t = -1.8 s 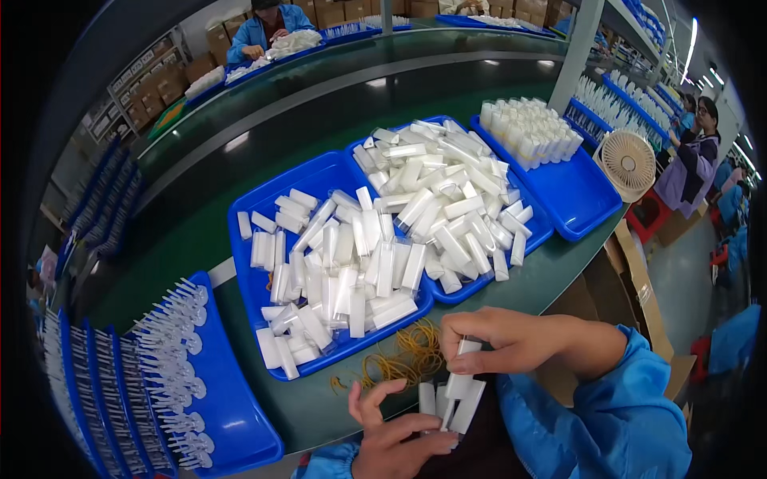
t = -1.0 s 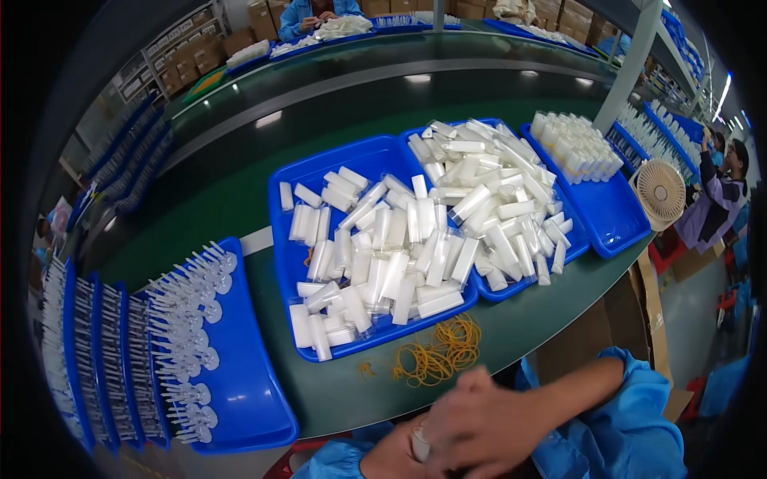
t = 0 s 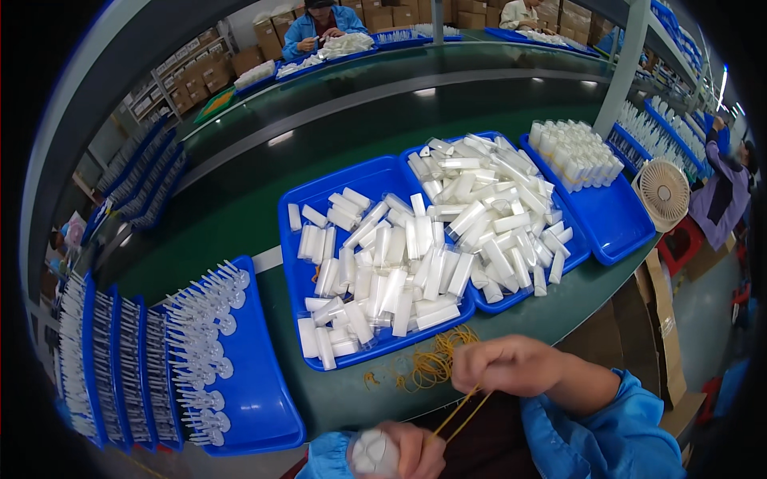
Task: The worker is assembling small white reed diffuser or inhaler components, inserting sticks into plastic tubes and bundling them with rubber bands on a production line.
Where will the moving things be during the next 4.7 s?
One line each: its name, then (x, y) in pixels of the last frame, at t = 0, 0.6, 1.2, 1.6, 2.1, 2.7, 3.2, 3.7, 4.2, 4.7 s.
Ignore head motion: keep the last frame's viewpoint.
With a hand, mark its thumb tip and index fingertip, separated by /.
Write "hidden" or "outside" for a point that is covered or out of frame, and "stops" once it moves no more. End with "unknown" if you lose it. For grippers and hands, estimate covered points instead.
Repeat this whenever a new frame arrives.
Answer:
white pronged holder with tubes: (374, 454) (413, 402) (604, 228) (595, 185) stops
yellow rubber band: (460, 414) (459, 410) (597, 229) hidden hidden hidden hidden hidden hidden hidden
white pronged holder with tubes: hidden hidden hidden hidden (204, 334) (386, 399) (468, 390) (464, 393) (426, 386) (440, 386)
white plastic tube: hidden hidden hidden hidden hidden (522, 260) (503, 339) (499, 360) (438, 372) (460, 375)
left hand: outside/(417, 469) (457, 414)/(403, 348) (323, 398)/(318, 354) (224, 355)/(219, 327) (212, 355)/(211, 349) (392, 429)/(361, 407) (464, 420)/(468, 413) (456, 419)/(463, 418) (427, 411)/(414, 399) (436, 408)/(434, 400)
right hand: (477, 381)/(476, 388) (550, 397)/(509, 389) (605, 242)/(611, 224) (591, 190)/(603, 173) (539, 204)/(538, 175) (504, 251)/(510, 239) (505, 329)/(481, 307) (502, 345)/(495, 342) (449, 313)/(422, 290) (450, 314)/(438, 306)

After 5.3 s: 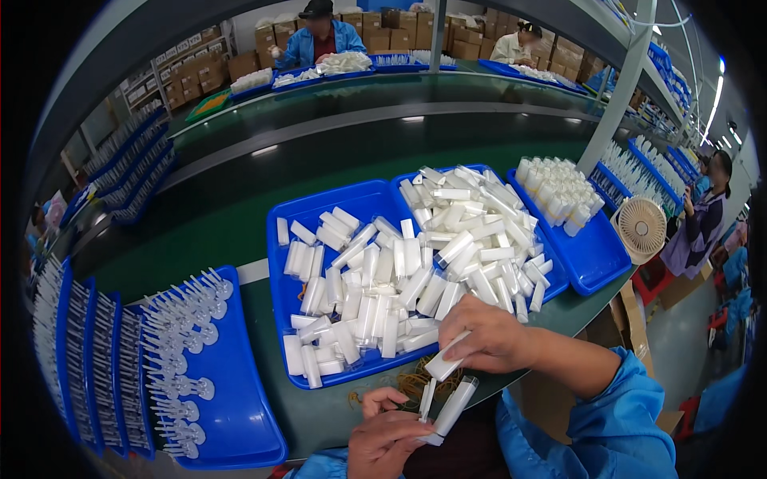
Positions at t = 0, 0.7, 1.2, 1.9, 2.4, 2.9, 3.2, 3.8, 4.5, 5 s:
white pronged holder with tubes: (435, 416) (449, 451) (421, 438) (424, 433) (406, 409) (435, 413) (437, 433) (437, 465) (413, 416) (432, 411)
white plastic tube: (455, 405) hidden hidden hidden (414, 395) (452, 402) (455, 430) hidden hidden hidden
white plastic tube: (448, 356) (473, 432) (437, 431) (439, 429) (429, 411) hidden hidden hidden hidden hidden
white plastic tube: hidden hidden hidden hidden (420, 297) (441, 357) (457, 382) (448, 455) hidden hidden
white plastic tube: hidden hidden hidden hidden hidden (432, 295) (432, 295) (432, 295) (426, 303) (451, 348)
left hand: (430, 434)/(431, 429) (423, 474)/outside (417, 463)/(405, 443) (420, 452)/(408, 436) (393, 433)/(386, 420) (425, 437)/(421, 424) (419, 453)/(424, 444) (434, 477)/(426, 464) (408, 442)/(394, 427) (433, 441)/(435, 435)
right hand: (453, 369)/(448, 362) (492, 434)/(485, 436) (462, 437)/(451, 436) (442, 445)/(412, 427) (424, 293)/(409, 285) (443, 368)/(431, 367) (466, 404)/(438, 401) outside/(444, 470) (439, 303)/(429, 295) (446, 338)/(442, 335)

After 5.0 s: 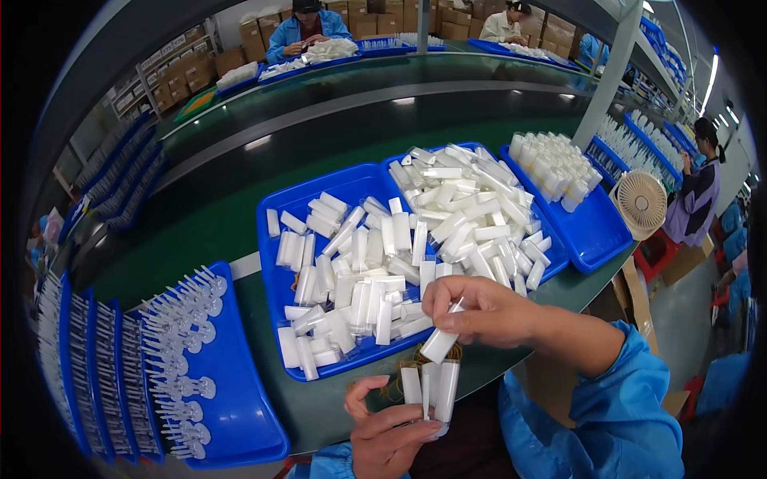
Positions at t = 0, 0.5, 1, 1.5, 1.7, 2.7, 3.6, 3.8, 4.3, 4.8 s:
white pronged holder with tubes: (430, 399) (438, 400) (452, 411) (436, 458) (425, 459) (376, 420) (392, 406) (447, 420) (617, 209) (585, 181)
white plastic tube: (443, 334) (458, 354) (476, 386) hidden hidden hidden hidden hidden hidden hidden
yellow rubber band: hidden hidden hidden hidden hidden (426, 365) (444, 424) (530, 335) (604, 207) hidden
left hand: (433, 430)/(434, 424) (442, 435)/(442, 427) (452, 445)/(451, 447) outside/(461, 413) outside/(452, 452) (418, 413)/(404, 408) (433, 421)/(356, 351) (442, 412)/(366, 366) (281, 403)/(260, 369) (208, 382)/(195, 366)
right hand: (440, 323)/(437, 319) (452, 356)/(450, 346) (464, 394)/(463, 386) outside (444, 464)/(428, 448) (439, 368)/(446, 359) (530, 427)/(485, 432) (482, 431)/(439, 397) (616, 215)/(625, 203) (571, 176)/(580, 165)

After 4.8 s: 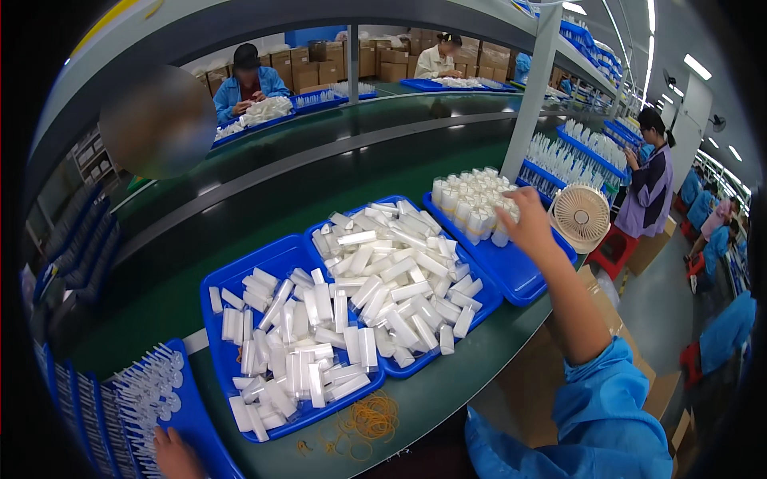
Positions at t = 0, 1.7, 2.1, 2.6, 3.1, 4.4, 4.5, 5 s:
white pronged holder with tubes: (511, 213) (512, 229) stops
white pronged holder with tubes: hidden (380, 456) (378, 451) (357, 460) (339, 457) (366, 468) (365, 470) (340, 456)
white plastic tube: hidden (401, 413) (399, 427) (365, 452) (347, 444) hidden hidden (348, 441)
white plastic tube: hidden hidden hidden hidden (327, 322) (375, 459) (373, 461) (362, 455)
white plastic tube: hidden hidden hidden hidden hidden (321, 321) (321, 321) (337, 318)
left hand: (184, 445)/(170, 431) (377, 476)/(378, 471) (381, 473)/(381, 471) (362, 478)/(349, 471) (346, 478)/(326, 465) outside/(361, 475) outside/(355, 475) (342, 475)/(326, 462)
right hand: (499, 210)/(507, 196) (393, 392)/(399, 393) (396, 410)/(399, 411) (357, 428)/(345, 426) (328, 335)/(326, 317) (372, 458)/(368, 445) (369, 464)/(364, 452) (356, 311)/(343, 308)

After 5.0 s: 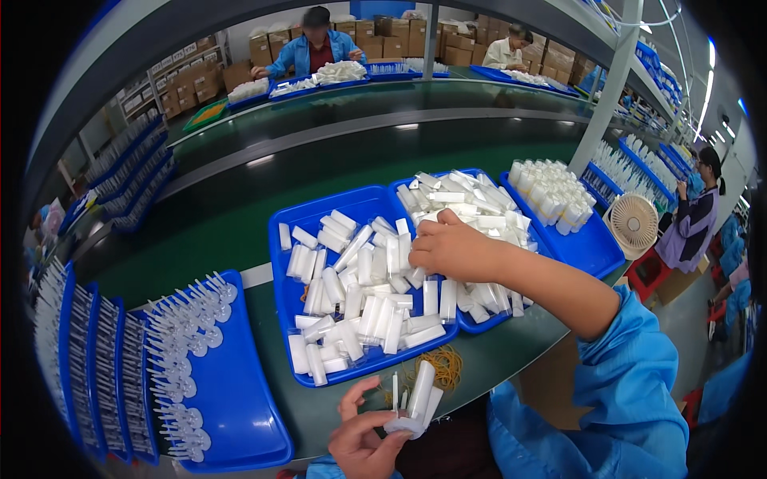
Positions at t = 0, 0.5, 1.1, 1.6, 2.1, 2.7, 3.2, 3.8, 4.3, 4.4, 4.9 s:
white pronged holder with tubes: (409, 406) (425, 396) (434, 406) (400, 400) (399, 401) (429, 398) (441, 405) (464, 439) (459, 441) (454, 451) (394, 462)
white plastic tube: (421, 390) (443, 385) (455, 400) hidden hidden hidden hidden hidden hidden hidden hidden
white plastic tube: (431, 406) (426, 384) hidden hidden hidden hidden hidden hidden hidden hidden hidden
white plastic tube: (418, 269) (426, 335) (445, 353) (399, 390) hidden hidden hidden hidden hidden hidden hidden
white plastic tube: hidden hidden hidden hidden (378, 269) (425, 338) (455, 356) (485, 427) (474, 439) hidden hidden
yellow rubber band: hidden hidden hidden hidden hidden hidden hidden (420, 401) (420, 401) (420, 401) (397, 398)
left hand: (406, 427)/(392, 412) (421, 422)/(418, 416) (425, 425)/(427, 424) (404, 428)/(388, 419) (401, 428)/(391, 418) (432, 425)/(433, 421) (444, 432)/(443, 427) (461, 469)/(439, 451) (464, 474)/(434, 436) outside/(439, 415) (426, 475)/(414, 453)
right hand: (431, 268)/(420, 264) (427, 338)/(408, 318) (440, 360)/(441, 350) (406, 338)/(386, 319) (385, 280)/(378, 261) (404, 323)/(392, 323) (455, 345)/(450, 343) (481, 427)/(476, 422) (470, 443)/(464, 439) (469, 460)/(461, 455) (408, 389)/(395, 383)

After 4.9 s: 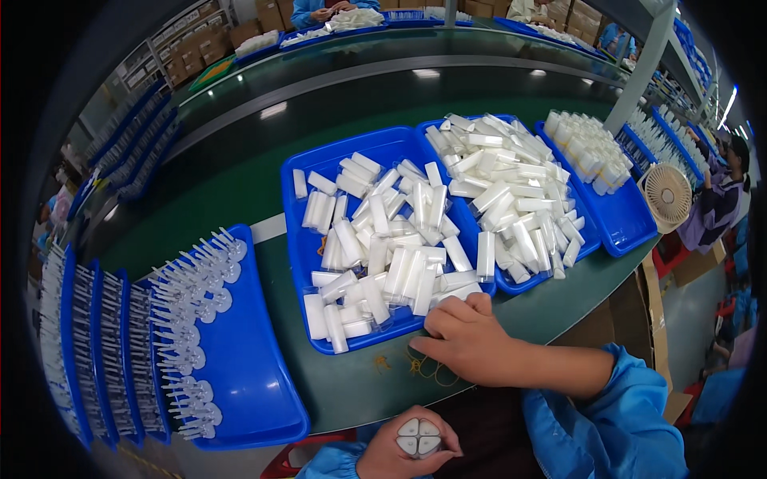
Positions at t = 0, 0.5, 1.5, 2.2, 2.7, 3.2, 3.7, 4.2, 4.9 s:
white pronged holder with tubes: (418, 438) (377, 402) (426, 396) (506, 380) (512, 381) (551, 334) (631, 177) hidden hidden
yellow rubber band: (424, 365) (424, 371) (488, 421) (501, 377) (518, 384) (557, 336) hidden hidden hidden
white pronged holder: hidden hidden hidden hidden hidden hidden hidden (190, 392) (379, 388)
left hand: (451, 453)/(440, 429) (431, 401)/(408, 386) (482, 401)/(381, 325) (509, 412)/(468, 326) (530, 413)/(440, 329) (528, 445)/(480, 341) (239, 422)/(226, 406) (209, 412)/(197, 400) (395, 414)/(380, 402)
right hand: (436, 354)/(423, 348) (440, 371)/(435, 357) (567, 430)/(528, 430) (506, 402)/(516, 372) (523, 411)/(522, 403) (560, 355)/(574, 333) (629, 173)/(634, 168) (579, 172)/(578, 153) (412, 252)/(404, 242)

